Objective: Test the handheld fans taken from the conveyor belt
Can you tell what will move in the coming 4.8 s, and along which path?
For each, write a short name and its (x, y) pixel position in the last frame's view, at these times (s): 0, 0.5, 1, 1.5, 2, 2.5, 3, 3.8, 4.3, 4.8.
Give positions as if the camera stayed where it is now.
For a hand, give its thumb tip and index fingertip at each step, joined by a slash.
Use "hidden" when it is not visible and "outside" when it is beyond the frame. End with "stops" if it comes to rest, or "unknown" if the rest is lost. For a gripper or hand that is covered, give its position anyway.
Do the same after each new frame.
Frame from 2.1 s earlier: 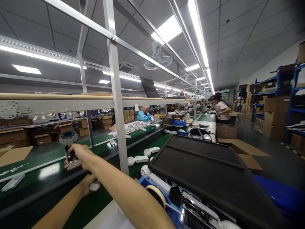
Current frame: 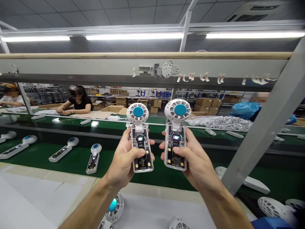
white handheld fan with blue hub: (177, 135) (171, 138) (173, 150) (175, 158) (140, 173) stops
white handheld fan with blue hub: (141, 137) (136, 139) hidden hidden (112, 162) (110, 168) stops
white handheld fan with blue hub: hidden hidden (179, 175) (179, 175) (179, 175) (168, 177) (143, 174) hidden hidden hidden
white handheld fan with blue hub: hidden hidden (208, 179) (208, 179) (208, 179) (196, 176) (188, 174) (249, 160) (217, 149) (188, 145)
left hand: (147, 149)/(143, 129) (144, 149)/(142, 129) (124, 131)/(119, 133) (127, 138)/(121, 138) (118, 151)/(114, 151) (160, 176)/(159, 165) (130, 159)/(127, 150) (146, 142)/(148, 133) (149, 150)/(143, 132) (148, 150)/(142, 128)

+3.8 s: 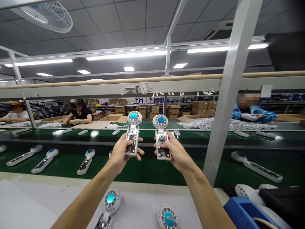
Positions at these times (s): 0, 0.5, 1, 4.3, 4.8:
white handheld fan with blue hub: (132, 134) (117, 131) (101, 133) (109, 159) (103, 164)
white handheld fan with blue hub: (162, 137) (148, 133) (141, 135) hidden (142, 171)
white handheld fan with blue hub: hidden hidden hidden (148, 166) (133, 154)
left hand: (133, 141)/(135, 136) (134, 146)/(131, 134) (133, 146)/(130, 131) (115, 156)/(111, 153) (140, 151)/(139, 152)
right hand: (161, 145)/(158, 131) (155, 146)/(158, 126) (153, 146)/(155, 127) unknown

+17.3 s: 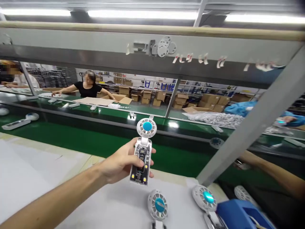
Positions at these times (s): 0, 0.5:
left hand: (145, 165)/(149, 148) (149, 175)/(149, 138)

